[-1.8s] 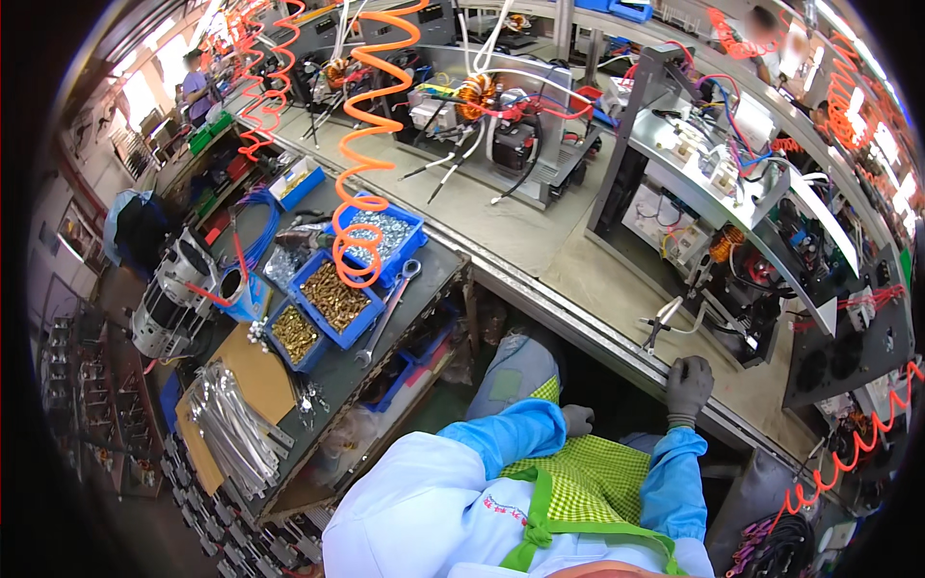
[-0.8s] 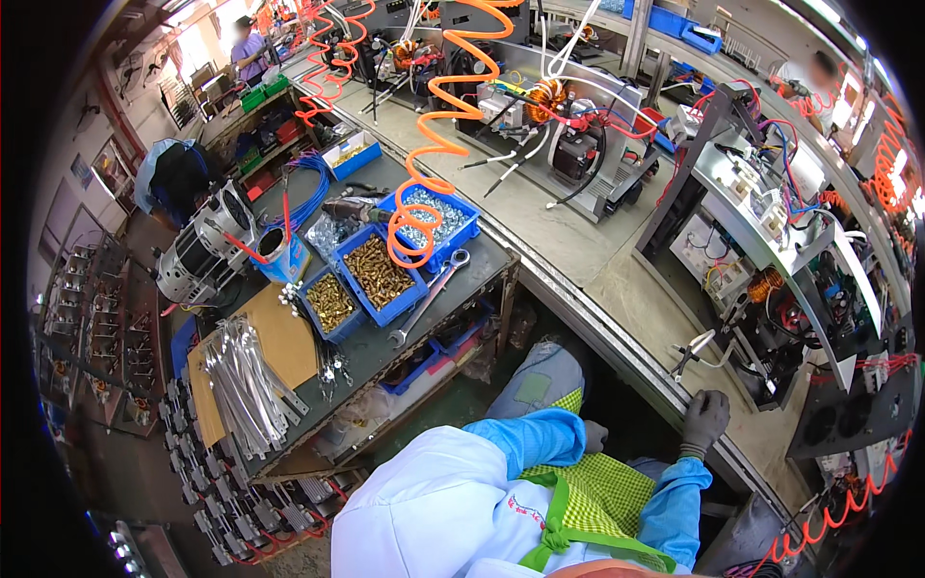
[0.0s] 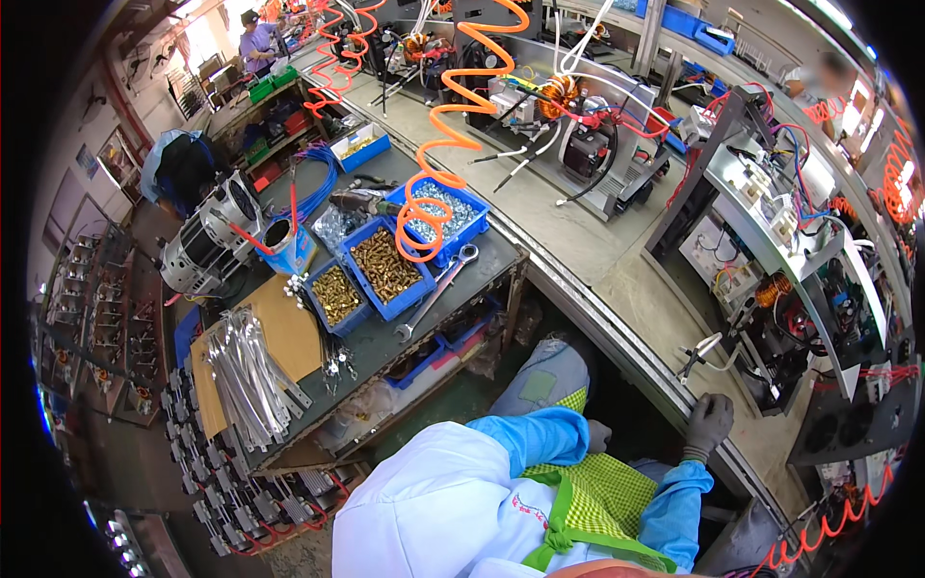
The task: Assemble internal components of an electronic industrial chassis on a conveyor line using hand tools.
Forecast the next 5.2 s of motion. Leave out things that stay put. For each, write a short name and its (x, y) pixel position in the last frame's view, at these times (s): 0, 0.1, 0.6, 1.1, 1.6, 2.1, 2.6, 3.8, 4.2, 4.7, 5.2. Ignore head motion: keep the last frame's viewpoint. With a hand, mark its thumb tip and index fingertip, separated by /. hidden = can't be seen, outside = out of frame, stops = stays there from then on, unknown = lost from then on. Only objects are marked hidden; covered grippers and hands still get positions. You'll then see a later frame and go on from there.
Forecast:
left hand: (599, 447)/(605, 442) (600, 446)/(605, 441) (593, 438)/(596, 430) (590, 438)/(593, 433) (587, 436)/(589, 432) (589, 441)/(591, 438) stops
right hand: (707, 398)/(711, 400) (708, 399)/(711, 402) (677, 426)/(704, 385) stops

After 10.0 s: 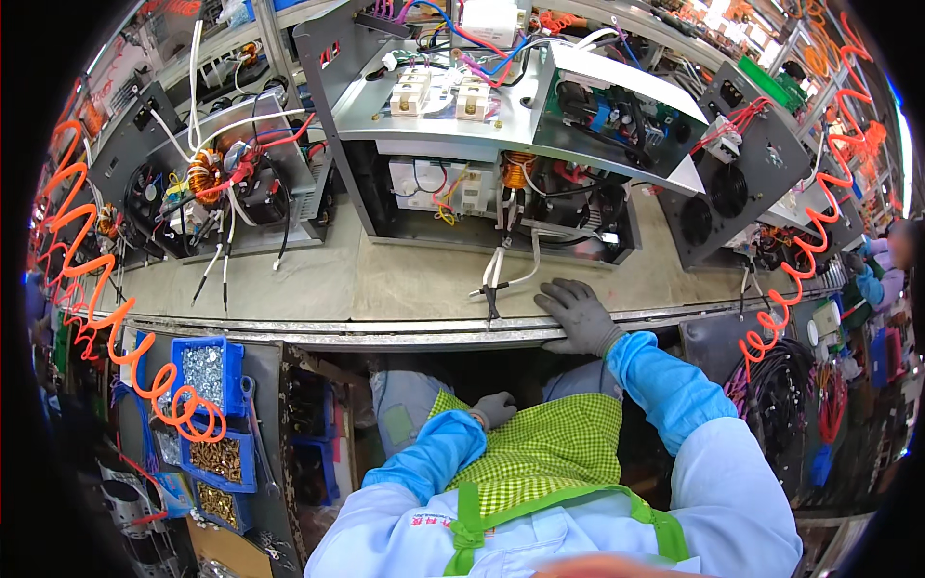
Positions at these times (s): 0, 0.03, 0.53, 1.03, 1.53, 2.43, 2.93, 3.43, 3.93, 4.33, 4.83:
grey chassis with silver upper shelf: (484, 127) (484, 127) (484, 127) (492, 133) (500, 127) (652, 140) (711, 137) (753, 155) stops
grey chassis with twin fans and breaker: (744, 176) (744, 176) (744, 176) (744, 176) (751, 182) (802, 181) hidden hidden hidden hidden hidden
open chassis with copper coil: (210, 181) (210, 181) (210, 181) (210, 181) (210, 181) (210, 181) (210, 181) (216, 185) (222, 190) (296, 171) (393, 158)
beige pallet board: (249, 292) (249, 292) (249, 292) (249, 292) (249, 292) (249, 292) (249, 292) (243, 286) (256, 289) (324, 284) (485, 286)
left hand: (516, 410)/(511, 401) (516, 410)/(511, 401) (516, 402)/(515, 391) (353, 177)/(321, 149) (341, 133)/(349, 108) (538, 136)/(539, 121) (712, 199)/(683, 149) (333, 210)/(295, 200) (345, 219)/(316, 215) (459, 244)/(426, 221) (255, 130)/(195, 136)
right hand: (550, 345)/(540, 297) (550, 345)/(540, 297) (549, 345)/(540, 297) (577, 311)/(583, 266) (772, 174)/(789, 181) (810, 191)/(824, 200) (800, 228)/(801, 218) (606, 303)/(612, 279) (566, 314)/(574, 291) (512, 258)/(523, 226) (533, 211)/(549, 182)

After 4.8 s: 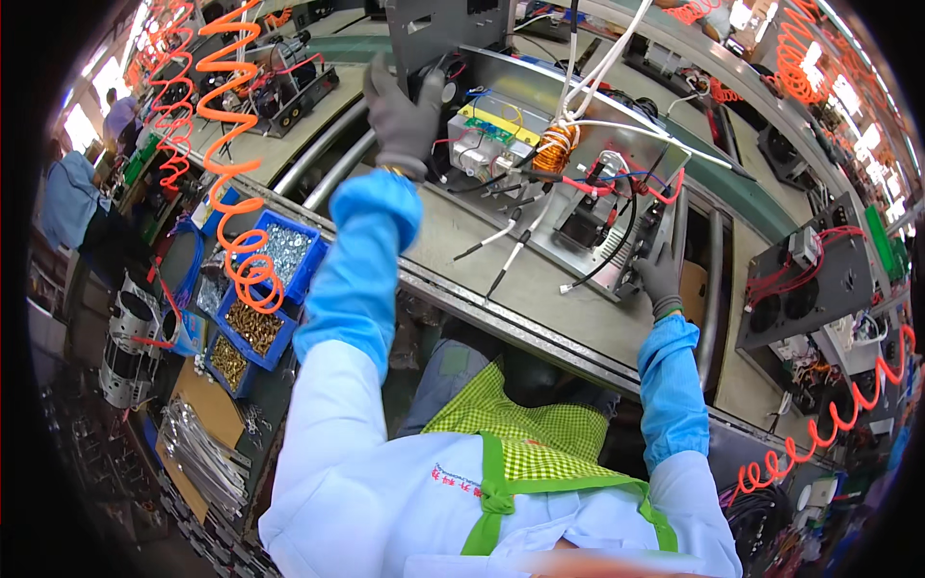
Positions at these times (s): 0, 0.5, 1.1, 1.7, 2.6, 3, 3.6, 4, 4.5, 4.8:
open chassis with copper coil: (546, 159) (564, 170) (589, 191) (605, 200) stops
short blue wire: (630, 176) (630, 176) (630, 176) (681, 210) (741, 243) hidden hidden hidden hidden hidden
left hand: (438, 75)/(379, 53) (423, 55)/(413, 54) (448, 74)/(431, 75) (590, 362)/(609, 349) (562, 339)/(569, 328) (568, 341)/(575, 331) (564, 338)/(576, 322) (568, 296)/(558, 258) (585, 248)/(586, 262) (570, 231)/(574, 245)
right hand: (638, 261)/(662, 243) (654, 262)/(666, 245) (678, 282)/(692, 258) (716, 221)/(714, 202) (776, 251)/(769, 252) (761, 183)/(770, 179) (688, 267)/(691, 253) (596, 251)/(616, 246) (612, 265)/(609, 257) (560, 306)/(564, 300)

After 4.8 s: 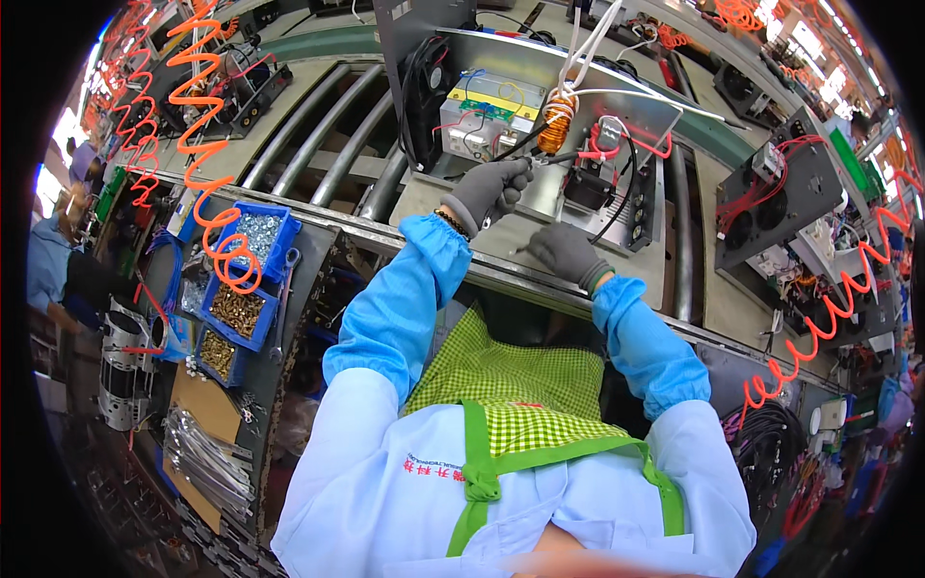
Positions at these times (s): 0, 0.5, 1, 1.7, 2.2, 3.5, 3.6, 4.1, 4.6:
open chassis with copper coil: (542, 130) (542, 130) (542, 130) (540, 121) (528, 125) (569, 118) (567, 115) (552, 121) (500, 119)
thin red-handled brush: (140, 351) (140, 351) (140, 351) (140, 351) (140, 351) (147, 346) (145, 351) (175, 288) (596, 295)
left hand: (525, 163)/(531, 176) (525, 150)/(523, 141) (620, 157)/(638, 151) (571, 231)/(584, 223) (555, 262)/(575, 242) (157, 338)/(159, 346) (153, 344)/(155, 351) (205, 297)/(202, 286) (576, 299)/(578, 304)
right hand: (530, 241)/(533, 236) (589, 166)/(586, 152) (563, 235)/(564, 219) (645, 148)/(635, 150) (643, 168)/(633, 161) (656, 189)/(671, 175) (650, 189)/(665, 172) (650, 184)/(658, 162) (629, 186)/(638, 187)

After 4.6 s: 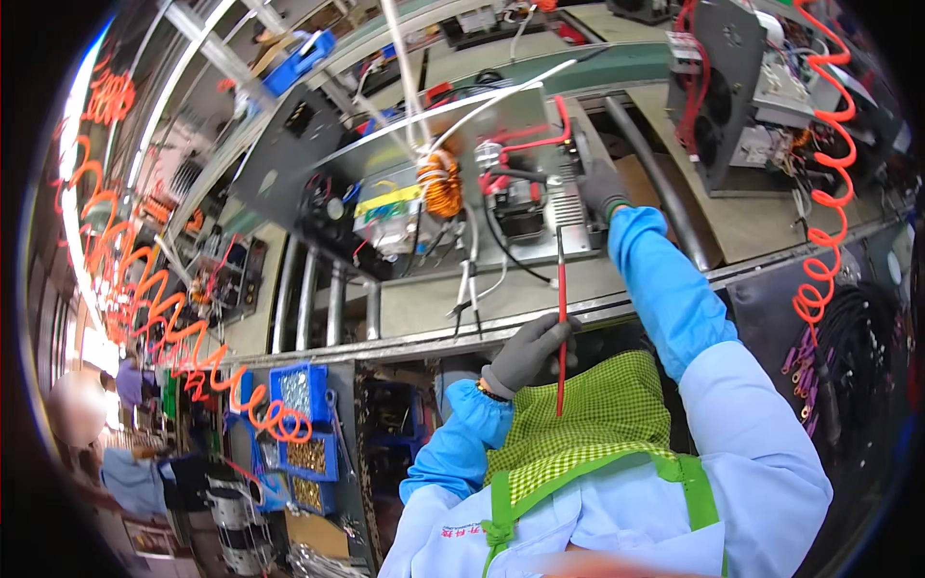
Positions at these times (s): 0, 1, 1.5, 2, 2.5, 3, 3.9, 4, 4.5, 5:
open chassis with copper coil: (426, 195) (428, 193) (428, 188) (431, 191) (470, 183) (489, 155) (363, 266) stops
thin red-handled brush: (562, 325) (586, 246) (609, 243) (612, 243) (343, 433) (235, 542) (235, 507) (225, 511) stops
left hand: (565, 327)/(576, 327) (560, 242)/(578, 249) (574, 246)/(590, 254) (570, 250)/(586, 257) (382, 425)/(394, 412) (236, 535)/(234, 531) (250, 493)/(244, 496) (270, 468)/(259, 466) (308, 441)/(307, 434) (297, 444)/(294, 433)
right hand: (581, 175)/(593, 168) (580, 181)/(592, 172) (578, 176)/(591, 170) (581, 179)/(591, 169) (600, 166)/(606, 169) (630, 149)/(626, 132) (401, 338)/(378, 318) (388, 380)/(364, 365) (418, 446)/(394, 436) (429, 453)/(410, 442)

